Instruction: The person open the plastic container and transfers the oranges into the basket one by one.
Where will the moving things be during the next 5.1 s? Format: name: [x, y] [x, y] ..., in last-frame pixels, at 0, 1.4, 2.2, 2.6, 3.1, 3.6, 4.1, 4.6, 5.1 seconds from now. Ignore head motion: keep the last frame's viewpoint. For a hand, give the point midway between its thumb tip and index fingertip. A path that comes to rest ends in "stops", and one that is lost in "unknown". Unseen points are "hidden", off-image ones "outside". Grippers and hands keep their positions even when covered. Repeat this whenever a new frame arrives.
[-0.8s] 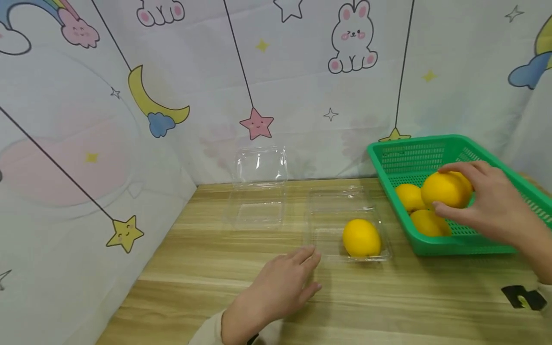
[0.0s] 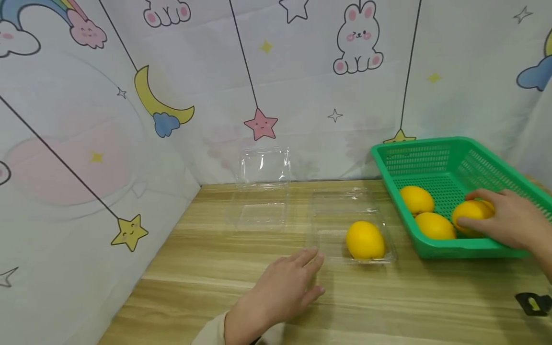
orange: [473, 217] hidden [479, 229] stops
orange: [365, 241] [365, 241] [365, 241] [365, 241] [365, 241] [361, 240] [357, 240] [354, 238] [352, 230]

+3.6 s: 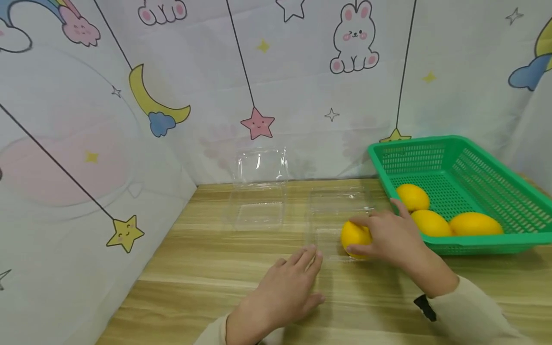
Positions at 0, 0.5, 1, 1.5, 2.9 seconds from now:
orange: [358, 239] [354, 239] [352, 237] [349, 229] hidden
right hand: [343, 233] [337, 236] [334, 234] [333, 225] unknown

